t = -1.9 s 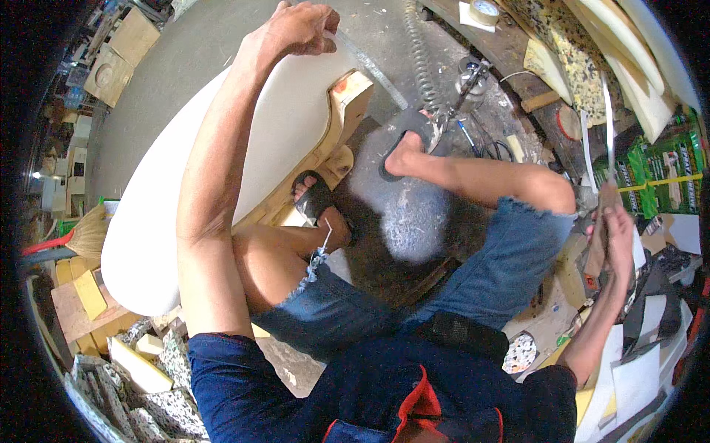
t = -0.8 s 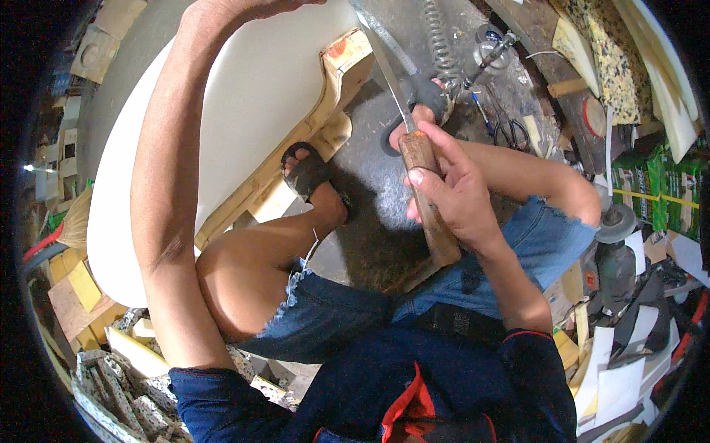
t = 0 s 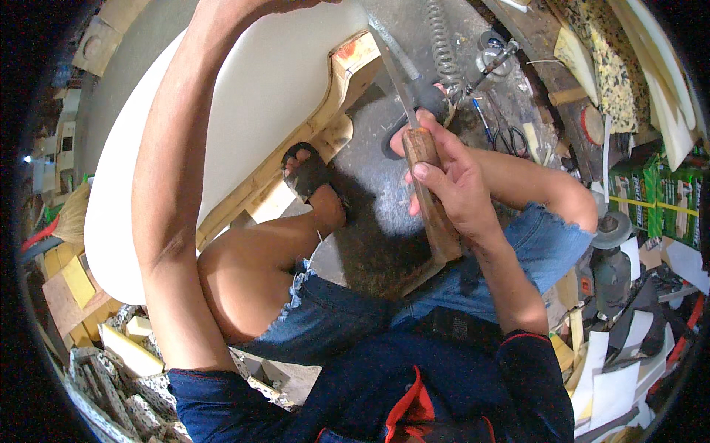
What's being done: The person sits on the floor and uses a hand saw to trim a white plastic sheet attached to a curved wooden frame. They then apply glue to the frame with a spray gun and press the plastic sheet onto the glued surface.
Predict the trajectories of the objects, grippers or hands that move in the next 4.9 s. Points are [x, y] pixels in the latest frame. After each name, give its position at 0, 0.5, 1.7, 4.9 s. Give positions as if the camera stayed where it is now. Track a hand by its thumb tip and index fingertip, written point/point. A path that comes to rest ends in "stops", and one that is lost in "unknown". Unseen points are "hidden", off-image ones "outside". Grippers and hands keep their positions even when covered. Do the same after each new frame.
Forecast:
long knife with wooden handle: [415, 126] [410, 125] [402, 146] [353, 177]
large white foam sheet: [242, 116] [240, 112] [256, 129] hidden
right hand: [416, 173]/[418, 125] [411, 167]/[413, 124] [405, 189]/[405, 144] [351, 193]/[356, 186]

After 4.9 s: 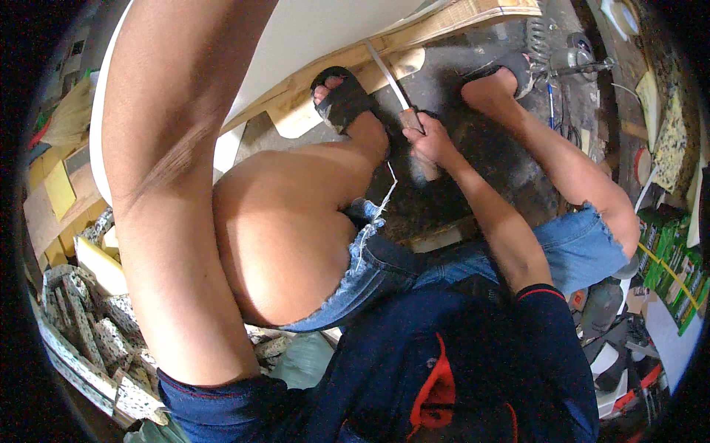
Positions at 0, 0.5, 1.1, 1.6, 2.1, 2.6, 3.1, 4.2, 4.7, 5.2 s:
long knife with wooden handle: [407, 110] [401, 107] [392, 94] [383, 100] [370, 102] [348, 107] [333, 114] [320, 135] [312, 138] [306, 142]
large white foam sheet: hidden hidden [243, 39] [243, 39] [265, 47] [244, 84] [254, 76] [244, 72] [243, 65] [244, 61]
right hand: [401, 125]/[407, 121] [398, 126]/[398, 118] [397, 115]/[395, 103] [383, 119]/[383, 102] [370, 124]/[372, 111] [344, 129]/[348, 120] [330, 136]/[332, 128] [320, 153]/[320, 146] [314, 157]/[313, 148] [308, 160]/[307, 148]

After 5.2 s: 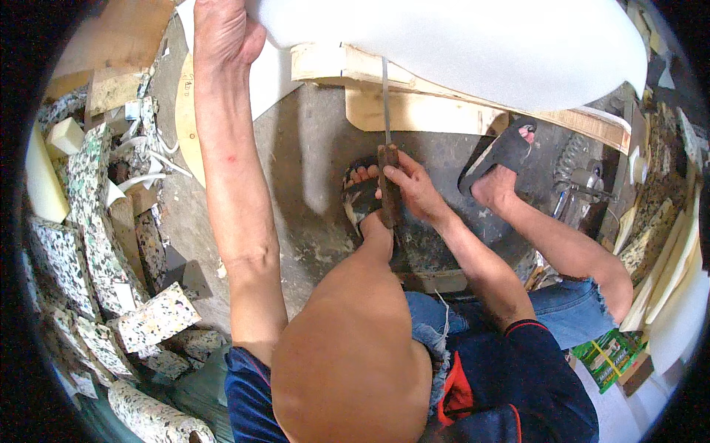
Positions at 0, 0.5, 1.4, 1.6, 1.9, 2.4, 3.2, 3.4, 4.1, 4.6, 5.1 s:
long knife with wooden handle: [387, 144] [390, 136] [375, 131] [377, 137] [372, 123] [373, 117] [379, 115] [373, 104] [354, 106] [361, 141] [289, 136]
large white foam sheet: [455, 42] [455, 20] [442, 31] [446, 36] [449, 35] [453, 35] [447, 36] [446, 38] [438, 43] [437, 53] [428, 47]
right hand: [385, 165]/[378, 150] [381, 158]/[379, 144] [366, 154]/[361, 137] [368, 163]/[362, 143] [365, 150]/[359, 129] [367, 148]/[360, 125] [373, 146]/[366, 127] [368, 135]/[361, 117] [341, 144]/[351, 117] [345, 176]/[357, 149] [320, 178]/[320, 143]

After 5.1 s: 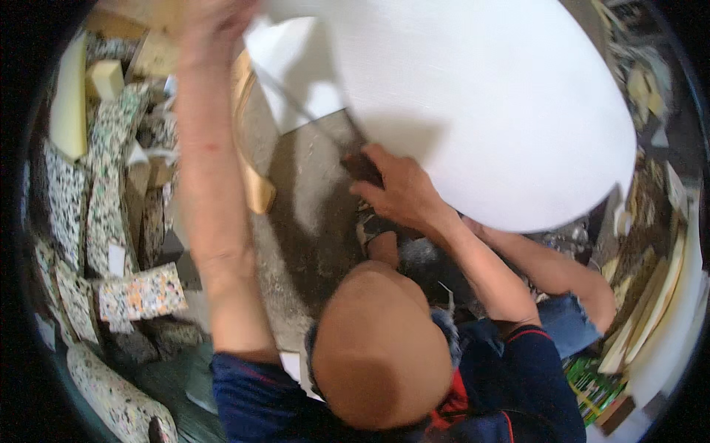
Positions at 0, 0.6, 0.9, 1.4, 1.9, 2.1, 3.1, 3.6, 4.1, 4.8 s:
long knife with wooden handle: [338, 146] [542, 222] [561, 205] [586, 193] [601, 210] [592, 225] [581, 222] [584, 224] [542, 218] [619, 209]
large white foam sheet: [466, 100] [90, 82] hidden [179, 384] [160, 386] [154, 331] [182, 387] stops
curved wooden frame with foam facing: [387, 98] [387, 98] [387, 98] [387, 98] [387, 98] [387, 98] [497, 165] [491, 166] [495, 163] [544, 194]
right hand: [357, 187]/[362, 159] [549, 241]/[554, 225] [567, 238]/[573, 216] [577, 212]/[575, 207] [593, 215]/[594, 217] [584, 226]/[587, 228] [577, 226]/[576, 230] [577, 225]/[572, 227] [538, 223]/[530, 233] [617, 217]/[595, 218]

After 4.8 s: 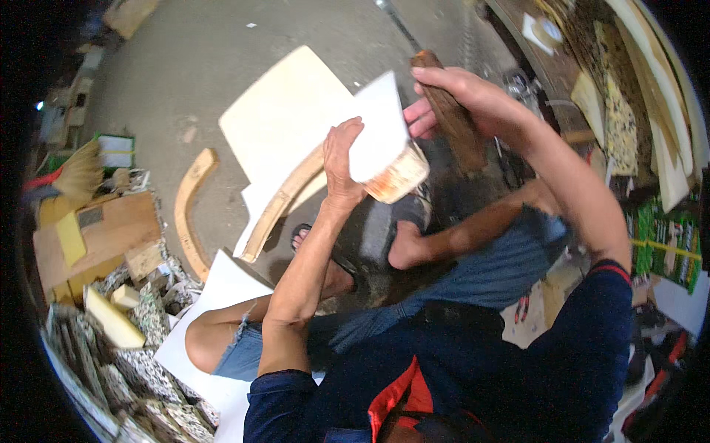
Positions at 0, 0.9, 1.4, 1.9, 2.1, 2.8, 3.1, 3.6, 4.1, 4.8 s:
long knife with wooden handle: [422, 55] [364, 127] [437, 76] [240, 195] [196, 230] [172, 263] [160, 248] [168, 235] [196, 197] [242, 157]
curved wooden frame with foam facing: [316, 161] [257, 149] [257, 79] [206, 136] [189, 148] [173, 199] [182, 185] [202, 161] [226, 141] [223, 136]
left hand: [387, 159]/[360, 124] [183, 162]/[157, 124] [92, 163]/[102, 141] [144, 240]/[132, 200] [155, 242]/[143, 198] [165, 260]/[145, 219] [164, 262]/[145, 218] [153, 273]/[141, 223] [145, 281]/[135, 233] [139, 298]/[123, 255]
right hand: [414, 71]/[417, 96] [398, 166]/[382, 107] [438, 121]/[430, 71] [343, 228]/[251, 186] [300, 261]/[183, 252] [243, 301]/[150, 277] [223, 269]/[146, 248] [231, 254]/[173, 223] [275, 206]/[204, 176] [302, 175]/[272, 137]

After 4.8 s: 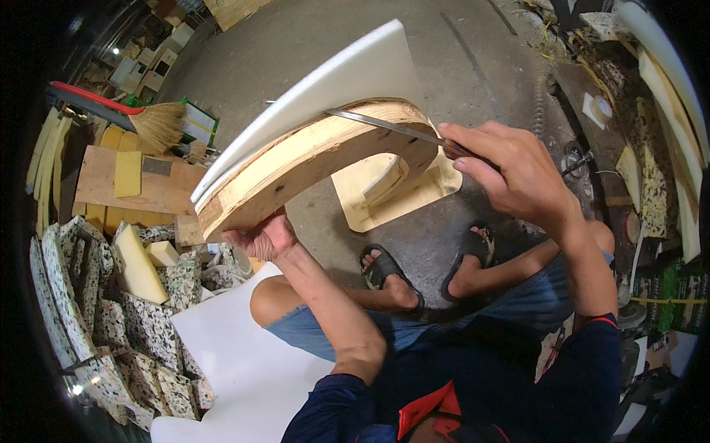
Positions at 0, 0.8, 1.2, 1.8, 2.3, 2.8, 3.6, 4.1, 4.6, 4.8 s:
long knife with wooden handle: [427, 137] [459, 159] [432, 149] [430, 162] [461, 193] [451, 215] [456, 180] [434, 172] [427, 173] [415, 170]
curved wooden frame with foam facing: [361, 133] [340, 152] [332, 153] [329, 156] [327, 158] [307, 176] [361, 166] [367, 164] [369, 162] [374, 159]
left hand: [224, 235]/[216, 194] [211, 256]/[206, 216] [208, 257]/[202, 219] unknown
right hand: [468, 161]/[454, 132] [489, 185]/[476, 155] [462, 173]/[448, 143] [452, 182]/[442, 160] [489, 224]/[481, 199] [481, 242]/[475, 215] [488, 204]/[487, 181] [468, 189]/[460, 164] [459, 185]/[449, 162] [441, 180]/[435, 158]

